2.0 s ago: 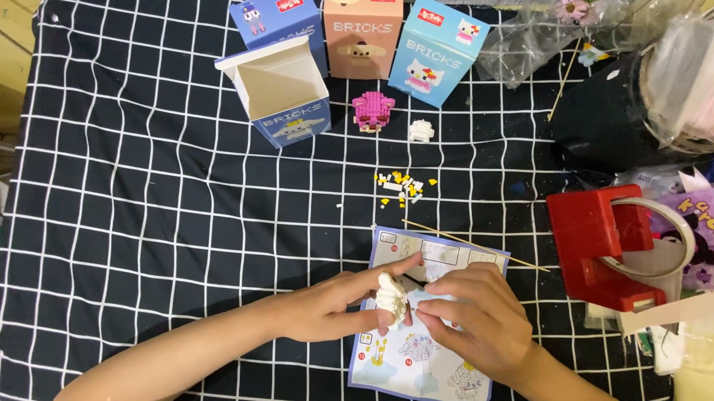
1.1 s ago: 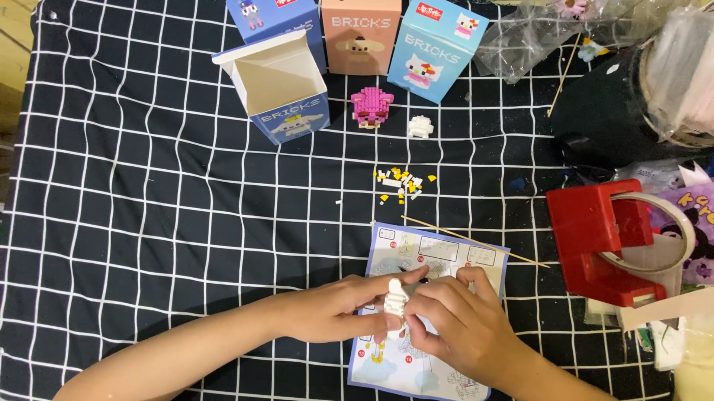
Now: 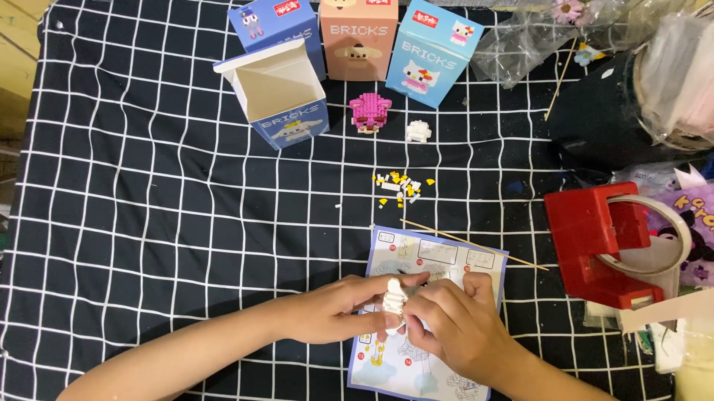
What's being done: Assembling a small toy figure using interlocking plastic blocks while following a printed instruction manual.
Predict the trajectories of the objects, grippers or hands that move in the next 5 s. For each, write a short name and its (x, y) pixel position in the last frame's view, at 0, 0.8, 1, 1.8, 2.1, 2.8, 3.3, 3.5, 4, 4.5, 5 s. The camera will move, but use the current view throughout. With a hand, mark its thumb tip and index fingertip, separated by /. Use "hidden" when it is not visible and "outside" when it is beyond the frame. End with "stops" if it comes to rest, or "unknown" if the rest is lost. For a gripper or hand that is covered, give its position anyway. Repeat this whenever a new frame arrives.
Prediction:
partly built white brick figure: (394, 304) (362, 242) (360, 243) (359, 262) (361, 264) (383, 289) (384, 297) (387, 298) (392, 303) (390, 303) (390, 292)
left hand: (394, 322)/(426, 278) (367, 258)/(365, 232) (365, 259)/(363, 234) (370, 273)/(366, 251) (372, 280)/(369, 252) (385, 313)/(399, 275) (388, 322)/(398, 290) (387, 324)/(405, 293) (386, 328)/(408, 287) (389, 319)/(408, 290) (381, 300)/(393, 280)
right hand: (409, 310)/(411, 311) (449, 264)/(446, 269) (443, 268)/(444, 273) (433, 275)/(435, 273) (428, 276)/(431, 274) (409, 299)/(412, 294) (406, 305)/(400, 300) (406, 308)/(404, 307) (407, 309)/(409, 320) (407, 308)/(408, 313) (429, 300)/(430, 309)

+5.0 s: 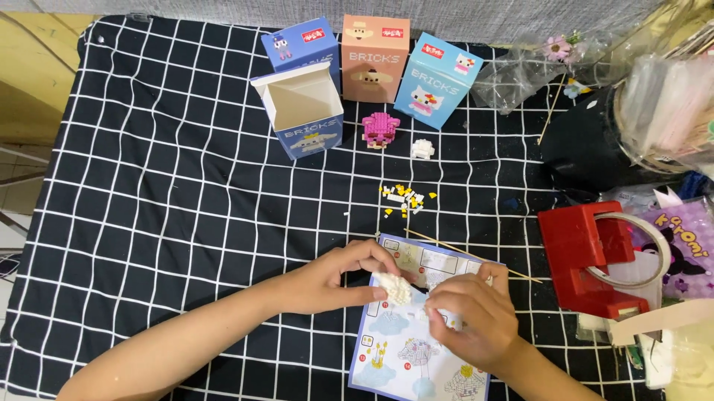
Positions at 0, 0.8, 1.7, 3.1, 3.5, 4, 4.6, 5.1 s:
partly built white brick figure: (394, 288) (387, 277) (384, 268) (384, 268) (385, 271) (395, 273) (387, 267) hidden
left hand: (385, 295)/(396, 278) (384, 301)/(387, 280) (388, 291)/(397, 256) (383, 293)/(375, 262) (383, 296)/(378, 267) (389, 304)/(396, 283) (360, 269)/(383, 267) (380, 268)/(376, 278)
right hand: (429, 300)/(429, 308) (490, 288)/(476, 313) (442, 297)/(437, 308) (442, 288)/(444, 293) (441, 286)/(442, 293) (441, 285)/(441, 289) (438, 286)/(436, 289) (431, 289)/(427, 293)

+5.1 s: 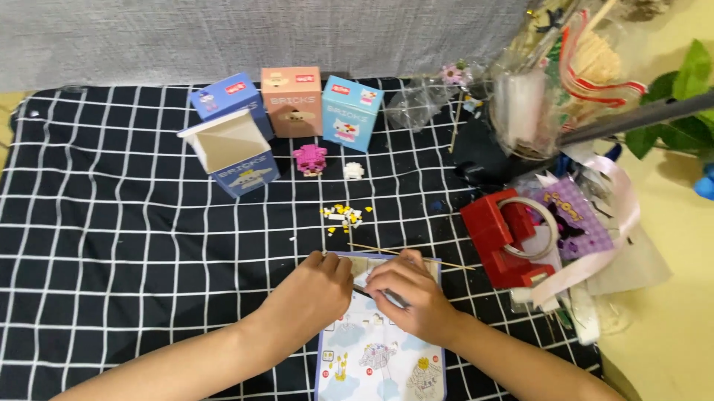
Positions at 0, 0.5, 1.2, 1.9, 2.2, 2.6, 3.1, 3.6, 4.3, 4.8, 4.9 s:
partly built white brick figure: hidden hidden (365, 285) (371, 292) (373, 296) (377, 301) (374, 298) (375, 304) (380, 299) stops
left hand: (329, 283)/(327, 293) (324, 272)/(328, 283) (337, 276)/(351, 274) (355, 296)/(374, 278) (352, 296)/(364, 288) (350, 284)/(366, 276) (352, 292)/(369, 287) (352, 296)/(363, 297) (360, 297)/(369, 290) (362, 300)/(357, 303) (355, 295)/(364, 298)
right hand: (373, 290)/(368, 294) (365, 301)/(365, 304) (357, 340)/(365, 261) (367, 326)/(369, 264) (362, 325)/(367, 269) (365, 323)/(374, 261) (368, 327)/(370, 260) (367, 332)/(364, 265) (369, 325)/(371, 262) stops

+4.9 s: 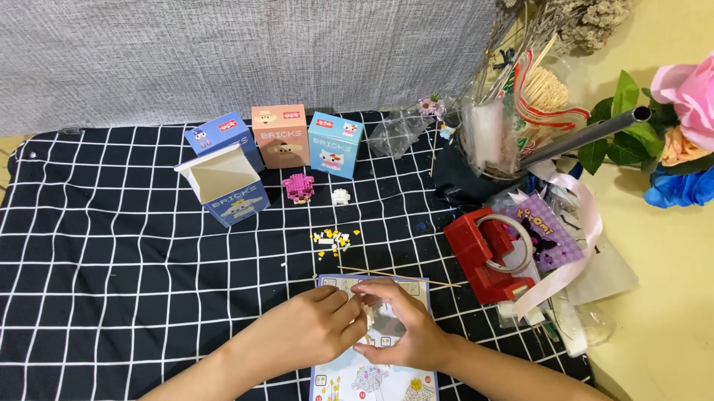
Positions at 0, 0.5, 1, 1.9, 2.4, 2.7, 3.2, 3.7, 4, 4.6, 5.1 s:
partly built white brick figure: (369, 322) (369, 320) (368, 320) (362, 336) (359, 350) (367, 332) (366, 334) (367, 343) (361, 330) (359, 312) (359, 315)
left hand: (345, 316)/(353, 318) (344, 313)/(350, 319) (331, 312)/(358, 317) (337, 322)/(355, 323) (337, 333)/(360, 333) (335, 319)/(348, 330) (344, 320)/(363, 317) (340, 335)/(354, 330) (356, 345)/(347, 325) (348, 325)/(348, 308) (345, 327)/(339, 324)
right hand: (356, 349)/(360, 286) (355, 349)/(361, 288) (356, 351)/(364, 285) (358, 367)/(365, 293) (360, 379)/(354, 301) (364, 367)/(362, 286) (363, 370)/(365, 286) (364, 372)/(350, 297) (361, 371)/(348, 304) (360, 333)/(354, 299) (360, 337)/(355, 301)

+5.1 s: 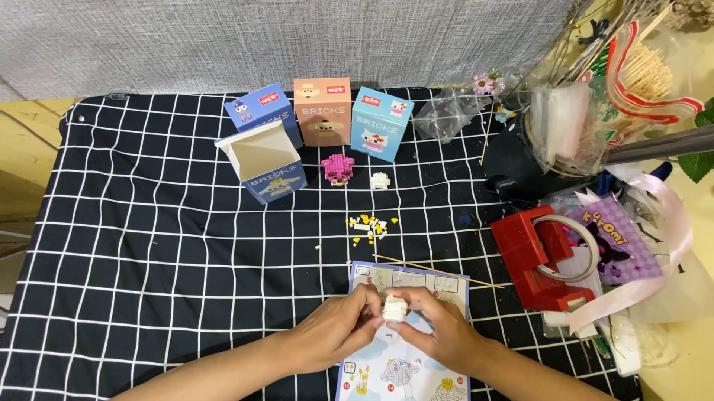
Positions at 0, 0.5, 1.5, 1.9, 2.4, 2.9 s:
left hand: (380, 320)/(373, 317) (378, 310)/(381, 296) (380, 316)/(378, 305) (380, 314)/(375, 305) (378, 314)/(369, 309) (373, 311)/(366, 309)

